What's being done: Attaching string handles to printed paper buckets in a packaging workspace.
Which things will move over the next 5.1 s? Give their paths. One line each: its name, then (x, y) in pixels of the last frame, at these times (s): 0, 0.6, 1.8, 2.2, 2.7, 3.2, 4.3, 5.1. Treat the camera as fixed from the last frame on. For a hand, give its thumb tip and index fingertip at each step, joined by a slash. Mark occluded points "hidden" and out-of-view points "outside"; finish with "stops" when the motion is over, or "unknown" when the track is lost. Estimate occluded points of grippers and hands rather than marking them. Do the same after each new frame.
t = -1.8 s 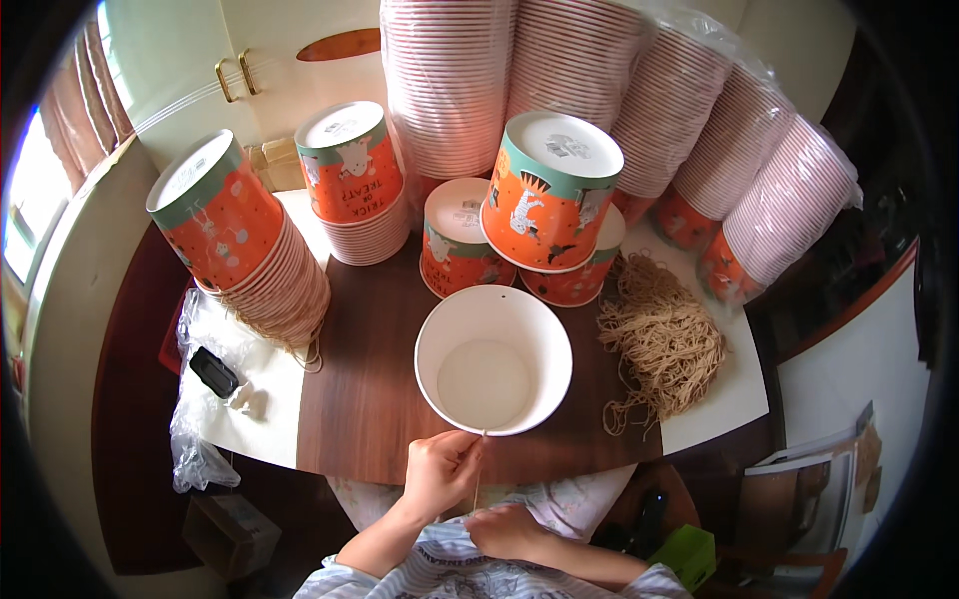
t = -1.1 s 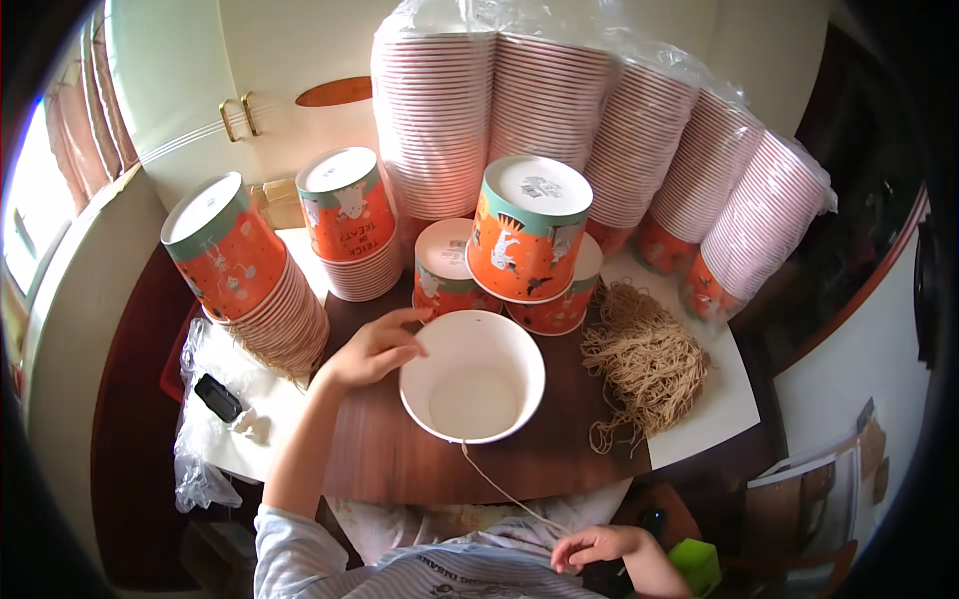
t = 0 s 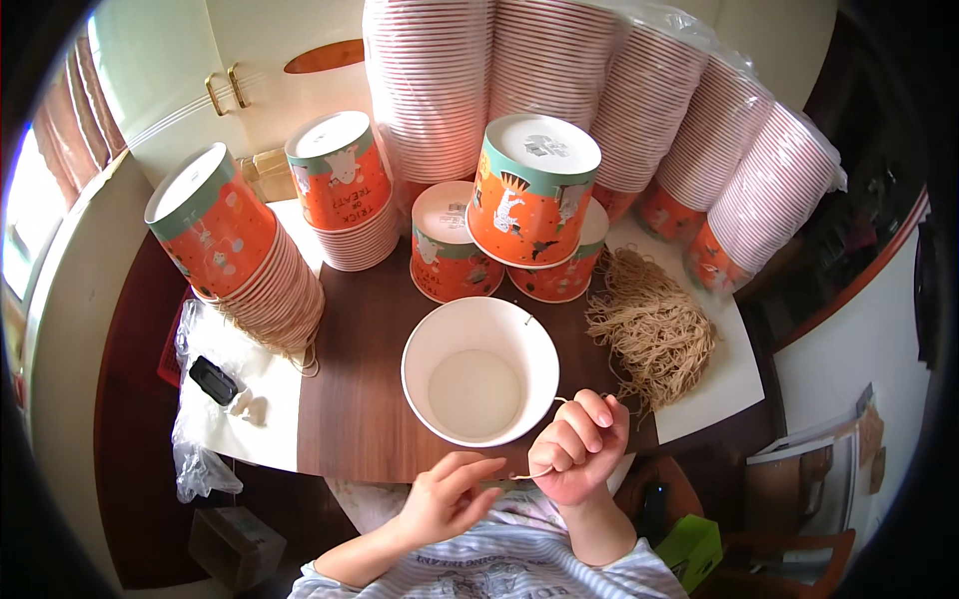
piece of twine: (536, 475) (523, 408) (501, 364) (499, 365) (486, 358) (492, 375) (480, 364) (480, 372)
left hand: (494, 491)/(500, 464) (437, 461)/(428, 447) (399, 424)/(396, 406) (408, 439)/(404, 424) (398, 453)/(400, 450) (408, 433)/(409, 424) (425, 424)/(427, 419) (427, 429)/(420, 423)
right hand: (613, 396)/(608, 427) (465, 467)/(452, 443) (442, 414)/(440, 414) (437, 418)/(438, 415) (444, 422)/(423, 398) (458, 419)/(420, 399) (447, 418)/(434, 398) (437, 476)/(428, 464)

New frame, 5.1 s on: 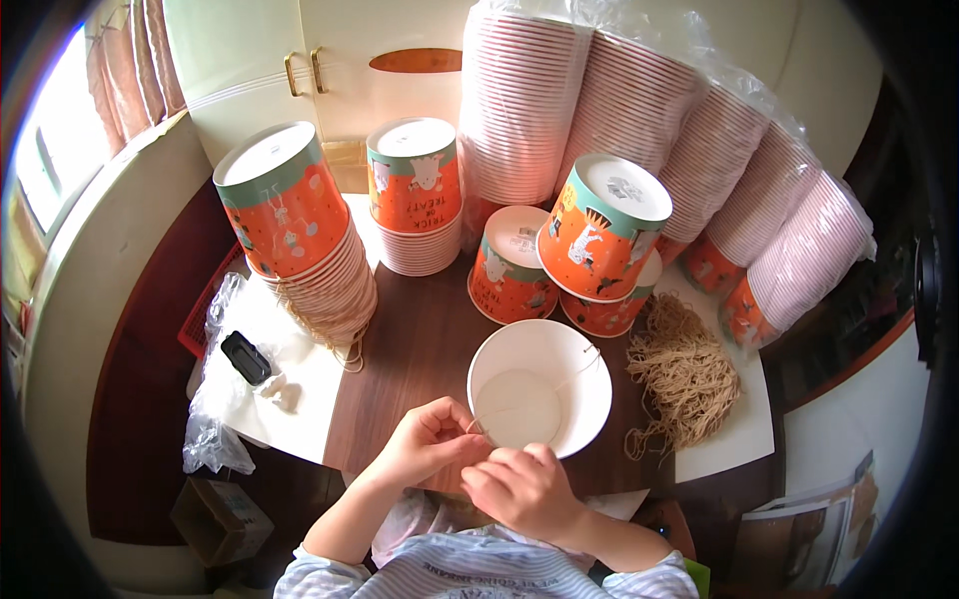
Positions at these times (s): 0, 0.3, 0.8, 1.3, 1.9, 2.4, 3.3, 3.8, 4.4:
piece of twine: (536, 392) (555, 391) (577, 395) (578, 394) (569, 384) (571, 384) (576, 389) (576, 390) (568, 389)
left hand: (476, 440)/(470, 433) (480, 441)/(472, 422) (479, 448)/(475, 437) (478, 437)/(481, 432) (489, 435)/(488, 424) (486, 435)/(490, 433) (495, 445)/(503, 428) (491, 432)/(487, 426) (493, 438)/(494, 437)
right hand: (478, 486)/(475, 473) (487, 447)/(485, 416) (494, 437)/(508, 414) (502, 438)/(510, 421) (499, 434)/(510, 416) (507, 433)/(515, 422) (511, 435)/(520, 428) stops

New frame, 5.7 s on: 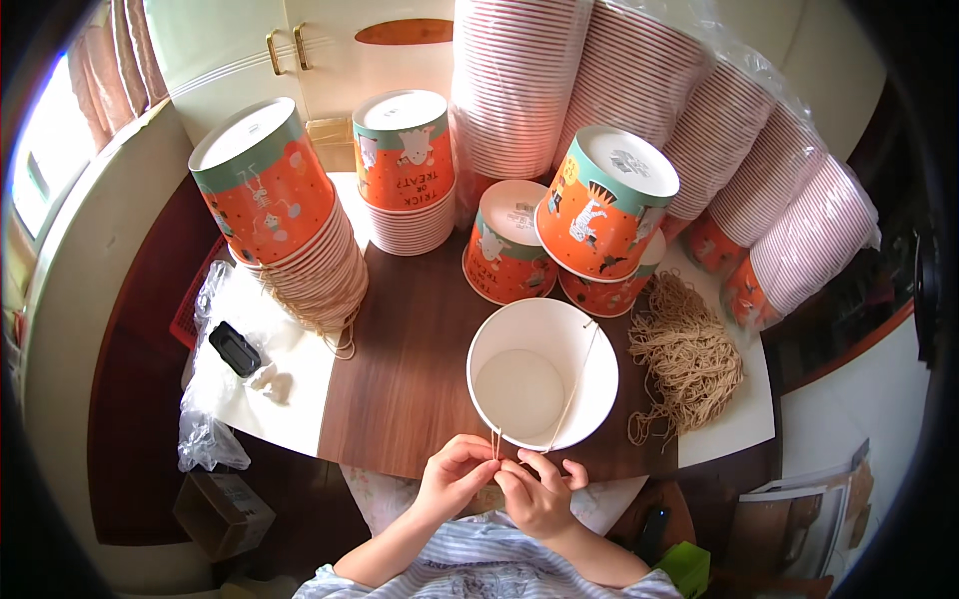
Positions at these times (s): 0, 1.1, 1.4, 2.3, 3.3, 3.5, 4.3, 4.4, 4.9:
orange printed paper bucket: (541, 373) (539, 367) (538, 369) (556, 371) (560, 366) (563, 366) (457, 166) (362, 69) (246, 88)
piece of twine: (563, 415) (593, 422) (595, 410) (601, 398) (606, 400) (610, 390) (550, 382) (563, 235) (339, 124)
left hand: (491, 463)/(494, 456) (523, 456)/(528, 444) (522, 457)/(520, 450) (510, 436)/(513, 432) (521, 433)/(515, 432) (507, 428)/(504, 423) (347, 281)/(334, 278) (269, 218)/(257, 228) (208, 125)/(204, 115)
right hand: (501, 479)/(503, 476) (521, 479)/(530, 474) (524, 470)/(535, 479) (523, 468)/(527, 470) (521, 466)/(528, 470) (528, 461)/(538, 459) (582, 426)/(589, 396) (562, 342)/(552, 288) (384, 144)/(367, 110)

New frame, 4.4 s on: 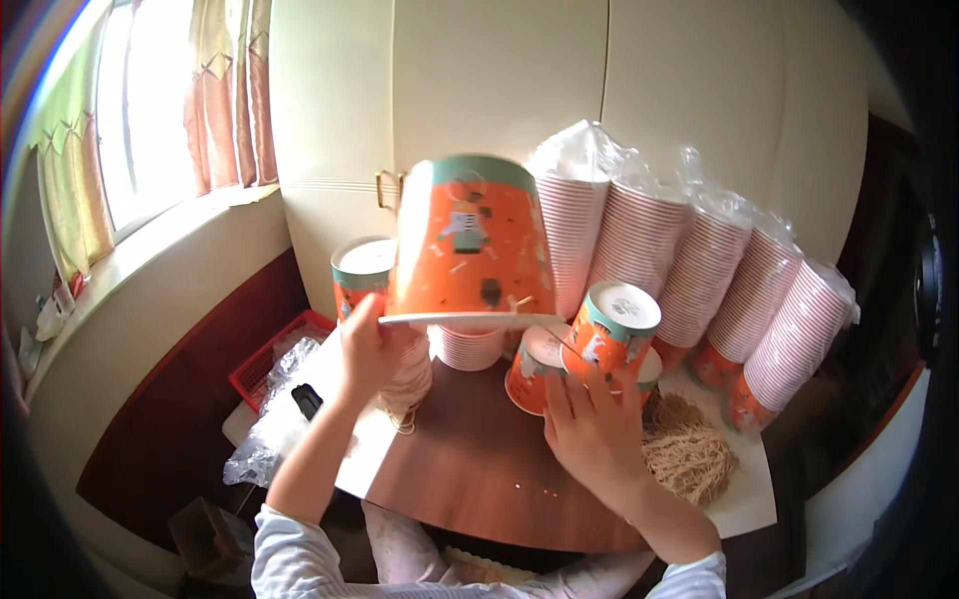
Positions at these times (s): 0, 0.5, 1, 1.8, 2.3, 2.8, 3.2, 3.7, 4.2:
orange printed paper bucket: (469, 244) (369, 216) (383, 271) (381, 284) stops
piece of twine: (566, 346) (433, 262) (417, 320) (409, 342) (406, 363) hidden hidden hidden hidden
left hand: (400, 315)/(390, 319) (336, 233)/(334, 224) (355, 290)/(354, 275) (342, 309)/(344, 304) (348, 325)/(343, 310) (342, 313)/(353, 300) unknown
right hand: (564, 408)/(558, 374) (463, 283)/(454, 257) (449, 338)/(446, 320) (445, 361)/(440, 349) (433, 380)/(433, 365) (424, 329)/(433, 303) (423, 330)/(430, 305) (539, 336)/(546, 294) (636, 334)/(638, 323)

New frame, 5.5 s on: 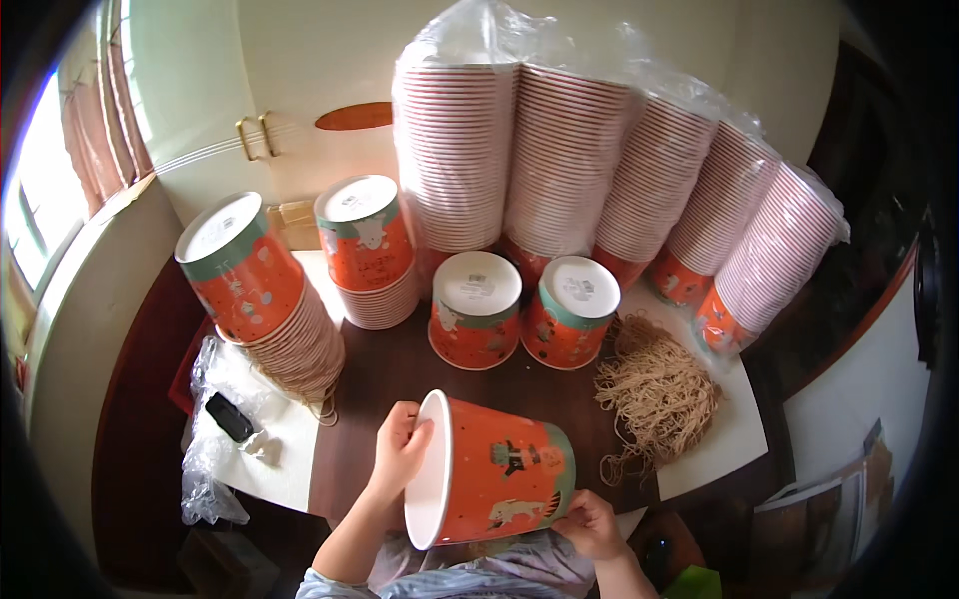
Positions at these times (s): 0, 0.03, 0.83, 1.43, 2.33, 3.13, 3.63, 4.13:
orange printed paper bucket: (487, 470) (485, 472) (469, 475) (480, 471) (508, 467) (509, 469) (528, 468) (535, 459)
piece of twine: hidden hidden hidden hidden (570, 423) (554, 421) (558, 405) (490, 469)
left hand: (427, 419)/(424, 417) (428, 421)/(424, 416) (415, 426)/(419, 425) (415, 453)/(414, 444) (426, 452)/(437, 440) (427, 460)/(437, 448) (450, 480)/(451, 471) (411, 473)/(409, 478)
right hand: (552, 523)/(558, 512) (550, 524)/(555, 513) (543, 514)/(543, 504) (628, 394)/(625, 395) (465, 458)/(466, 452) (458, 452)/(461, 452) (469, 469)/(466, 466) (504, 471)/(498, 458)

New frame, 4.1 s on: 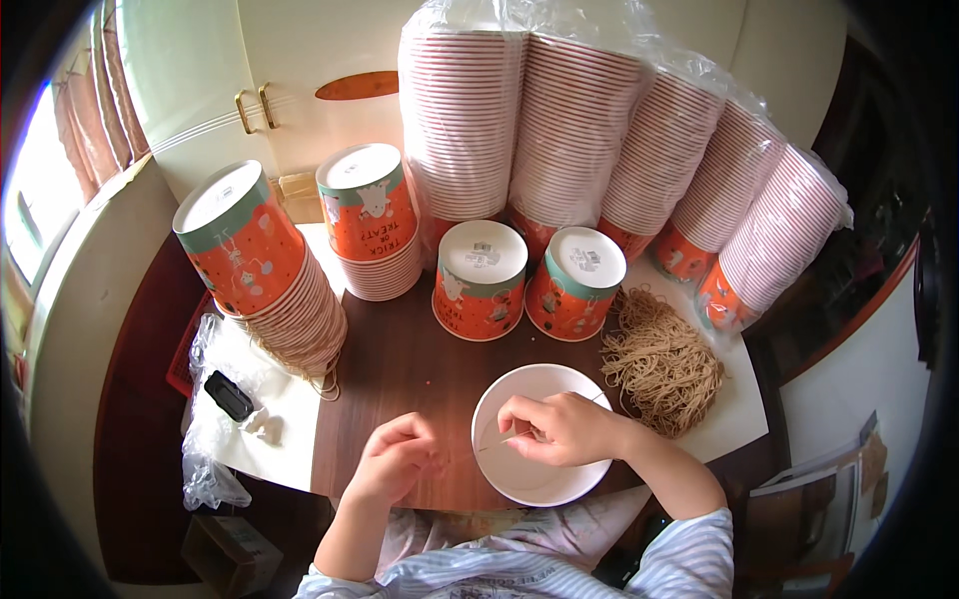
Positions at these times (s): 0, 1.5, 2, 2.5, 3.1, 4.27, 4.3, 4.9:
piece of twine: (502, 442) (590, 405) (585, 409) (583, 412) (583, 412) (573, 409) stops
left hand: (422, 446)/(419, 452) (471, 446)/(465, 437) (465, 455)/(459, 439) (463, 461)/(462, 451) (476, 456)/(474, 442) (463, 454)/(470, 453) stops
right hand: (516, 444)/(509, 431) (487, 451)/(499, 444) (484, 451)/(486, 449) (488, 451)/(492, 447) (486, 450)/(487, 444) (479, 468)/(476, 454) (479, 465)/(476, 454) (484, 450)/(490, 445)

